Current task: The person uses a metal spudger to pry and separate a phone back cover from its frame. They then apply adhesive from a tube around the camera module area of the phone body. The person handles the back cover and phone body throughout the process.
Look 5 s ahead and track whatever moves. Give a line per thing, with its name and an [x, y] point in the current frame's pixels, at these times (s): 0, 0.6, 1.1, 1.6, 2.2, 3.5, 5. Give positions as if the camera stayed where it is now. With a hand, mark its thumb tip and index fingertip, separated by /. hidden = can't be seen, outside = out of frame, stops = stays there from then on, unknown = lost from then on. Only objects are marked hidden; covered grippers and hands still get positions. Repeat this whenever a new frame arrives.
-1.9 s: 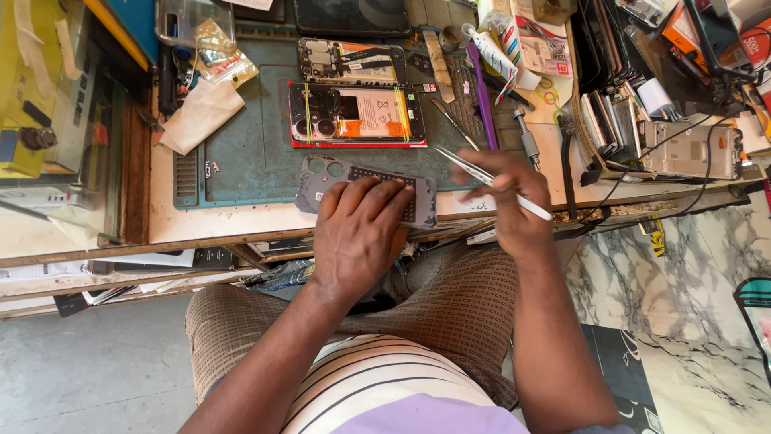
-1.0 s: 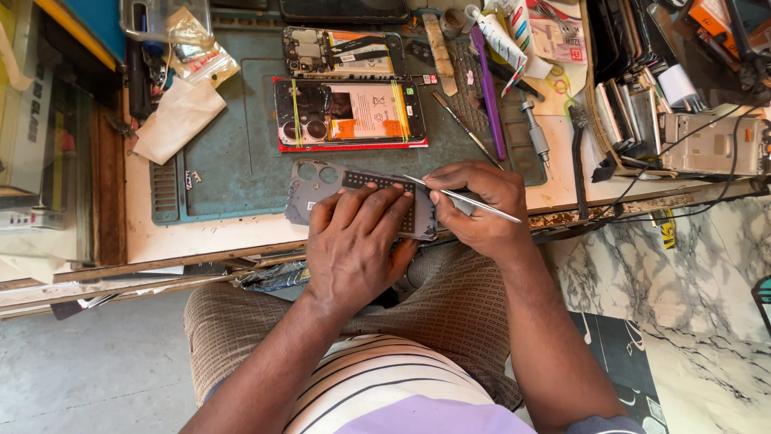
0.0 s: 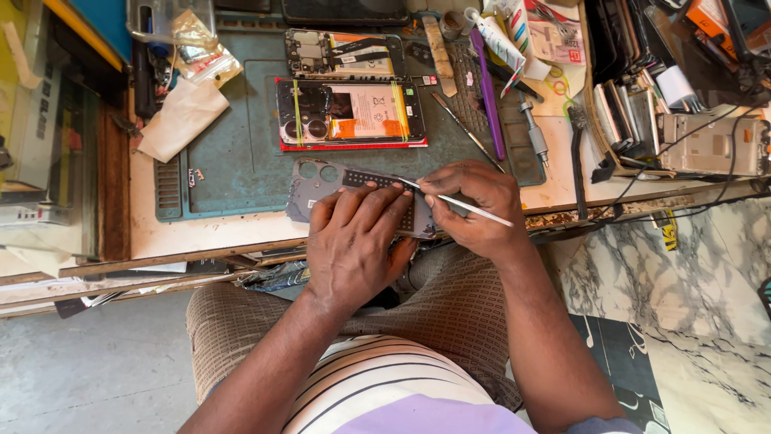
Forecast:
gray phone back cover: [361, 199] [362, 199] [363, 197] [364, 197] [364, 197] [364, 211] [350, 188]
metal tweezers: [455, 201] [452, 202] [453, 200] [452, 200] [461, 197] [499, 170] [484, 200]
left hand: [410, 240]/[406, 192] [412, 239]/[406, 191] [413, 239]/[407, 191] [412, 238]/[408, 190] [412, 238]/[408, 191] [398, 240]/[412, 214] [407, 223]/[385, 175]
right hand: [430, 195]/[431, 187] [427, 195]/[428, 185] [425, 197]/[427, 186] [425, 196]/[425, 184] [433, 191]/[436, 185] [478, 164]/[469, 144] [454, 196]/[453, 170]

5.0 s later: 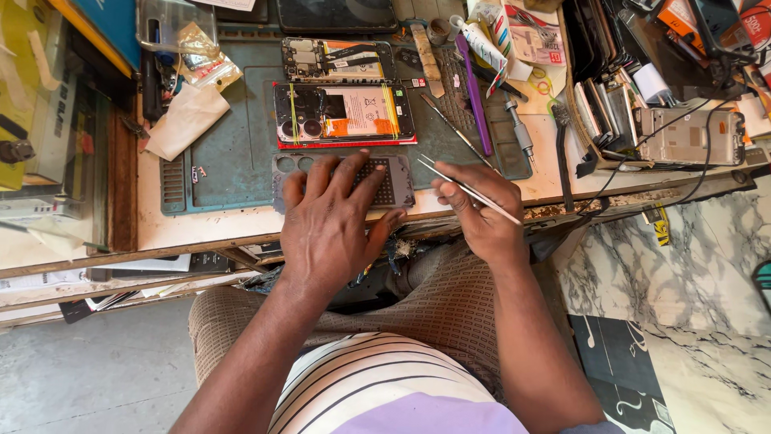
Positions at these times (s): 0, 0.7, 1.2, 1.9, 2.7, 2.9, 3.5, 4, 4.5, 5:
metal tweezers: [471, 190] [469, 202] [463, 200] [468, 201] [465, 201] [459, 199] [463, 204] [455, 200] [450, 198] [440, 193]
right hand: [442, 188]/[440, 164] [434, 195]/[437, 189] [430, 193]/[434, 187] [431, 190]/[435, 185] [428, 189]/[434, 186] [428, 192]/[432, 187] [425, 190]/[433, 187] [424, 186]/[428, 182] [423, 185]/[426, 182] [413, 179]/[416, 173]

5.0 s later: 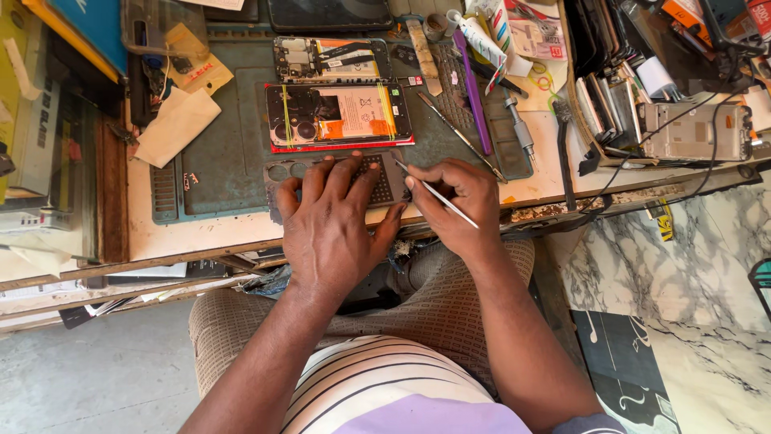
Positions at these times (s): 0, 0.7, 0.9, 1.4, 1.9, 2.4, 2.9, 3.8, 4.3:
metal tweezers: [438, 195] [440, 200] [441, 206] [440, 207] [440, 207] [438, 207] [451, 191] [495, 196] [480, 217]
right hand: [410, 181]/[414, 175] [411, 184]/[416, 181] [409, 188]/[410, 181] [410, 188]/[412, 183] [409, 187]/[411, 180] [409, 187]/[412, 181] [427, 181]/[415, 167] [468, 175]/[449, 180] [445, 208]/[446, 194]

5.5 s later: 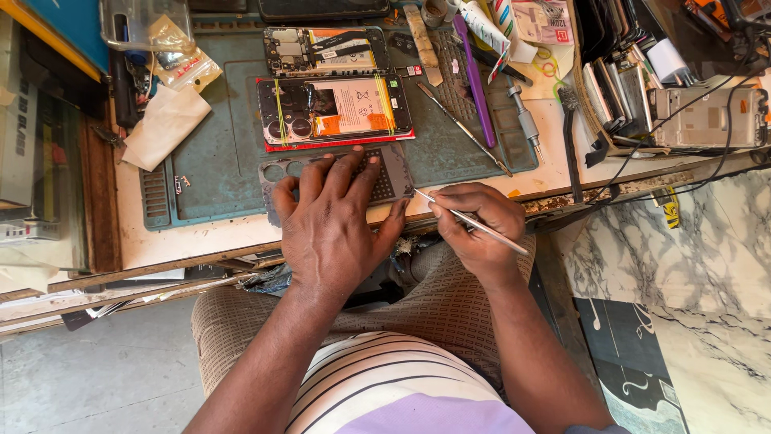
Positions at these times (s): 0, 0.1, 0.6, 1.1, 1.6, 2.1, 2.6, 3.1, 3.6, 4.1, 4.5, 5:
metal tweezers: [471, 221] [473, 221] [458, 222] [464, 212] [479, 212] [485, 243] [488, 189] [481, 200] stops
left hand: [399, 205]/[370, 162] [398, 204]/[370, 161] [399, 205]/[368, 160] [398, 204]/[368, 161] [397, 206]/[370, 158] [401, 253]/[409, 240] [398, 217]/[380, 178] [394, 207]/[381, 179] stops
right hand: [435, 209]/[440, 199] [436, 209]/[439, 202] [428, 204]/[429, 193] [434, 195]/[434, 185] [439, 202]/[442, 192] [450, 250]/[449, 240] [452, 198]/[459, 187] [448, 206]/[454, 201] stops

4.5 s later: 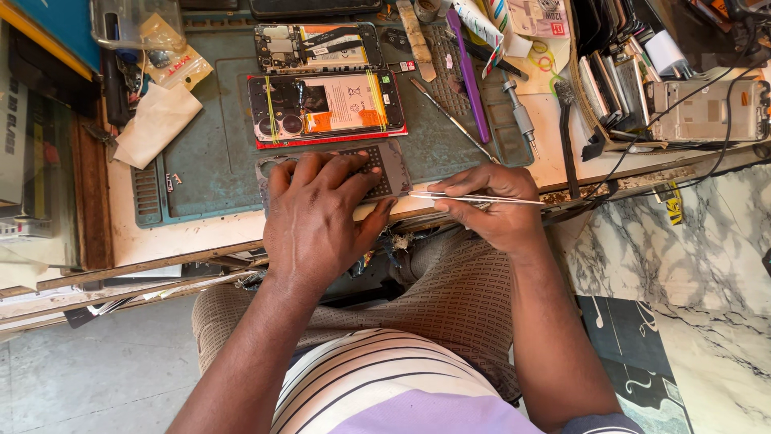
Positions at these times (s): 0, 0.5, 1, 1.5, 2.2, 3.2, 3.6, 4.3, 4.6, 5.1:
gray phone back cover: [334, 178] [334, 177] [335, 177] [334, 177] [333, 181] [342, 191] [395, 237] [343, 190] stops
metal tweezers: [477, 199] [473, 201] [483, 206] [469, 205] [486, 220] [437, 210] [460, 162] [451, 153] [443, 156] [408, 160]
left hand: [387, 205]/[372, 175] [388, 203]/[371, 177] [388, 205]/[372, 173] [388, 206]/[373, 175] [420, 243]/[416, 217] [328, 238]/[309, 193] [377, 336]/[371, 233] [356, 226]/[356, 191] [363, 227]/[362, 195] [366, 226]/[364, 192]
right hand: [443, 206]/[452, 198] [439, 205]/[450, 202] [450, 219]/[459, 207] [432, 209]/[443, 203] [451, 236]/[461, 222] [409, 201]/[407, 198] [422, 188]/[441, 167] [416, 157]/[401, 132] [407, 165]/[403, 145] [379, 171]/[383, 160]

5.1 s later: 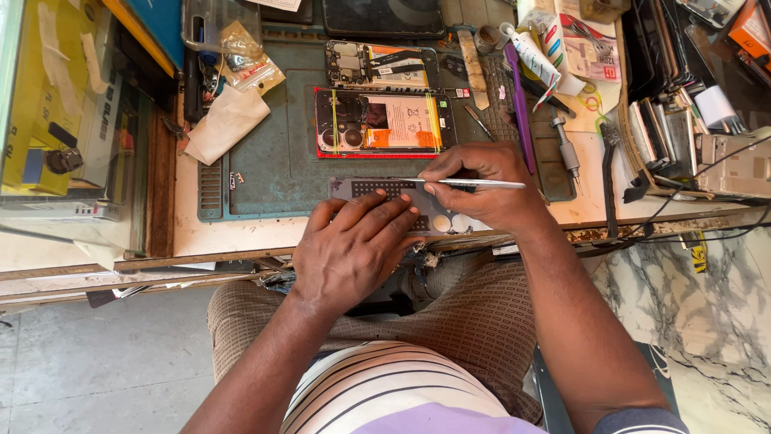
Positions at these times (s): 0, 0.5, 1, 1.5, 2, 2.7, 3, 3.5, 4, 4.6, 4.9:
metal tweezers: [458, 182] [477, 190] [471, 197] [471, 197] [471, 200] [458, 198] [464, 199] [463, 196] [456, 194] [452, 198] [447, 195]

